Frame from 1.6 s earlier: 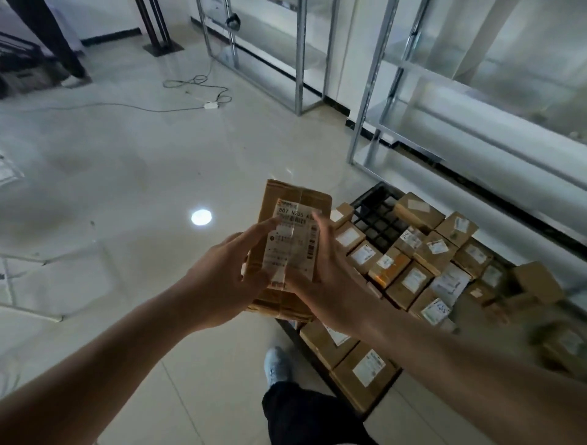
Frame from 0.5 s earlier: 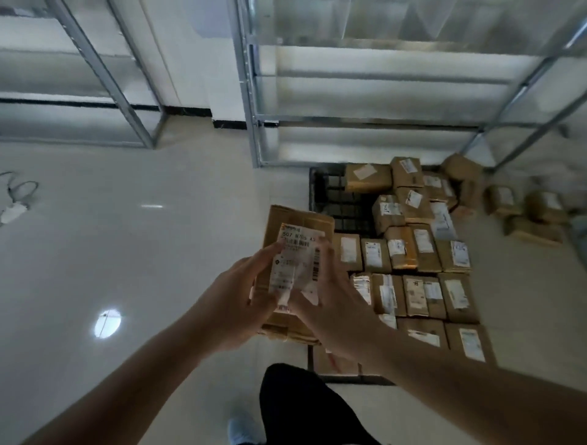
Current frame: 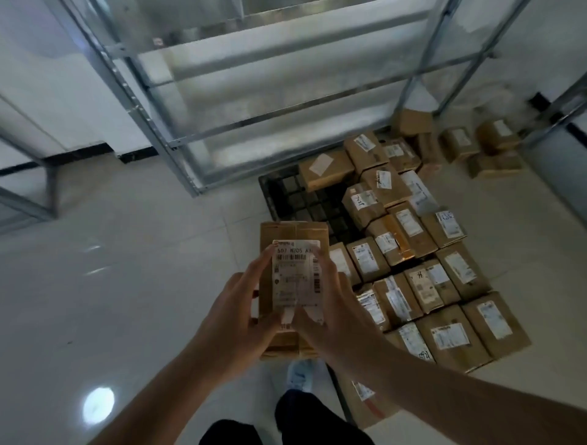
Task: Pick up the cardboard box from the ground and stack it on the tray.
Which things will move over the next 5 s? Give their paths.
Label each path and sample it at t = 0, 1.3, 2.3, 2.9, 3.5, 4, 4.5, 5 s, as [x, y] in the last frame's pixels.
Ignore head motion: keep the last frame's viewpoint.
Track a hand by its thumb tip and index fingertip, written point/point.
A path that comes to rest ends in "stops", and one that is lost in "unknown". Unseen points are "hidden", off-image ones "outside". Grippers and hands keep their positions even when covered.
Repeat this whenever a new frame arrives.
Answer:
small taped cardboard box with white label: [294, 284] [329, 188] [330, 181] [337, 180] [336, 179] [338, 178] [340, 175] [344, 176]
left hand: [290, 309]/[271, 245] [324, 186]/[326, 178] [324, 190]/[323, 172] [327, 195]/[327, 171] [318, 185]/[321, 171] [324, 185]/[327, 169] stops
right hand: [284, 306]/[315, 242] [322, 198]/[342, 186] [319, 190]/[341, 185] [325, 195]/[340, 185] [320, 190]/[336, 183] [328, 184]/[341, 180] stops

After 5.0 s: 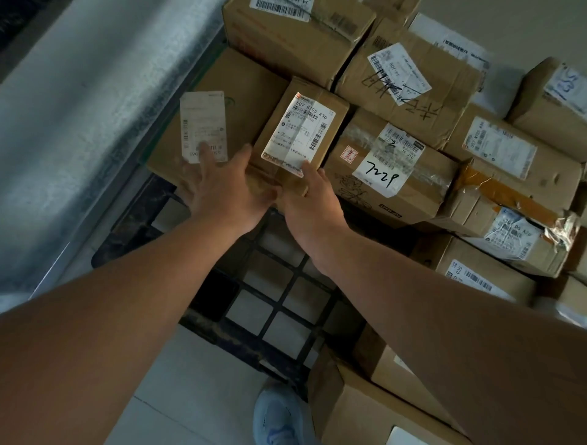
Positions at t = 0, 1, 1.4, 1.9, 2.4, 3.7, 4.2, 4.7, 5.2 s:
left hand: [277, 187]/[246, 143] [297, 183]/[283, 124] unknown
right hand: [289, 185]/[302, 152] [330, 178]/[325, 153] unknown

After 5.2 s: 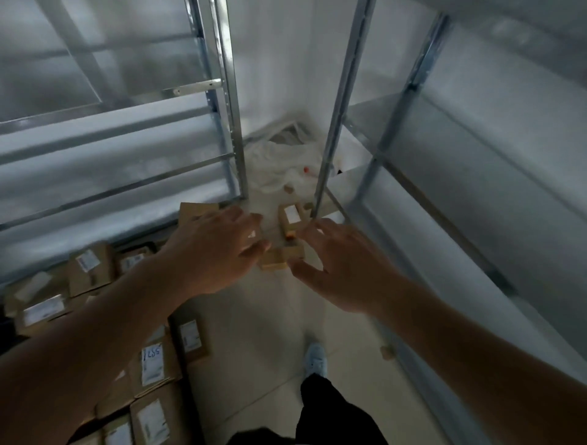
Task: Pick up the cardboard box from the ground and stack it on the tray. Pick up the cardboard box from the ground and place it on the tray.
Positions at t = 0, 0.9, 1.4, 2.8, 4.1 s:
long cardboard box with X-marked label: [280, 257] [280, 257] [280, 257] [271, 244] [209, 56]
left hand: [271, 242]/[265, 215] [260, 209]/[257, 207] [268, 241]/[264, 239] [255, 234]/[243, 231] [158, 16]/[139, 7]
right hand: [289, 257]/[297, 237] [266, 219]/[272, 216] [282, 244]/[287, 244] [291, 232]/[294, 239] [240, 94]/[257, 63]

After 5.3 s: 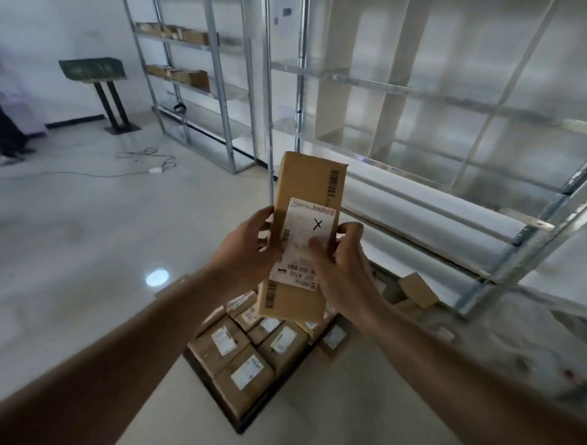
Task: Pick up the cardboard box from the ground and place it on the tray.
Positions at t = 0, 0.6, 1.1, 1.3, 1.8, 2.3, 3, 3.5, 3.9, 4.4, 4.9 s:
long cardboard box with X-marked label: [303, 237] [193, 237] [114, 202] [100, 199] [125, 167] [140, 150] [188, 151] [237, 183] [265, 212] [276, 238] [272, 251]
left hand: [280, 240]/[279, 204] [174, 251]/[171, 215] [105, 212]/[110, 185] [88, 204]/[98, 181] [116, 172]/[125, 155] [133, 153]/[145, 140] [183, 154]/[196, 147] [234, 183]/[243, 178] [258, 209]/[267, 206] [268, 234]/[280, 235] [267, 245]/[279, 247]
right hand: [311, 236]/[336, 234] [196, 234]/[216, 228] [118, 201]/[127, 192] [100, 198]/[130, 194] [126, 166]/[139, 169] [140, 150]/[150, 151] [181, 153]/[194, 151] [229, 185]/[240, 187] [254, 213]/[262, 218] [268, 236]/[272, 242] [266, 250]/[268, 252]

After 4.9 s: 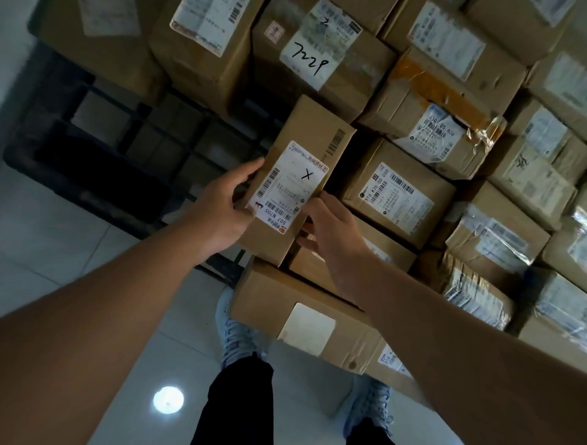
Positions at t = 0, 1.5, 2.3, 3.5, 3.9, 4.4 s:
long cardboard box with X-marked label: [293, 180] [303, 198] [303, 198] hidden hidden hidden
left hand: [257, 213]/[261, 156] [301, 208]/[306, 163] unknown
right hand: [305, 205]/[297, 196] [326, 215]/[335, 177] unknown

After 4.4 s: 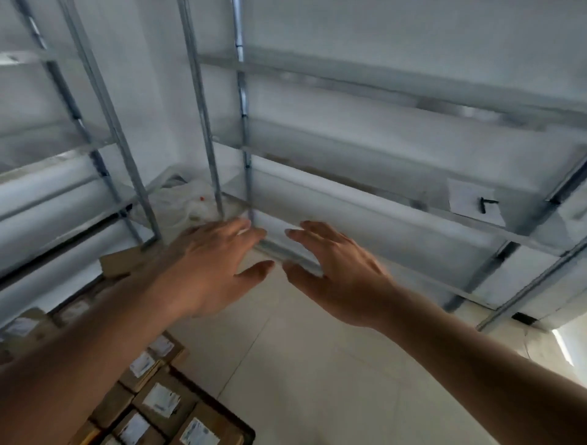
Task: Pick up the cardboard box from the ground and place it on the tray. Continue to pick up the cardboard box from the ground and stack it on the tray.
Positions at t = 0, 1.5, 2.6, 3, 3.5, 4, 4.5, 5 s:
cardboard box with yellow-logo white label: [205, 234] [205, 234] [205, 234] [205, 234] [206, 233] [195, 227] [163, 193] [133, 127]
left hand: [275, 259]/[270, 221] [202, 150]/[191, 147] [183, 210]/[178, 210] [191, 230]/[187, 230] [201, 236]/[195, 236] [190, 230]/[181, 228] [157, 194]/[146, 187] [128, 128]/[115, 115]
right hand: [283, 262]/[286, 225] [205, 150]/[202, 153] [188, 206]/[190, 208] [194, 226]/[196, 226] [207, 231]/[207, 229] [196, 225]/[195, 220] [169, 195]/[165, 186] [142, 134]/[136, 115]

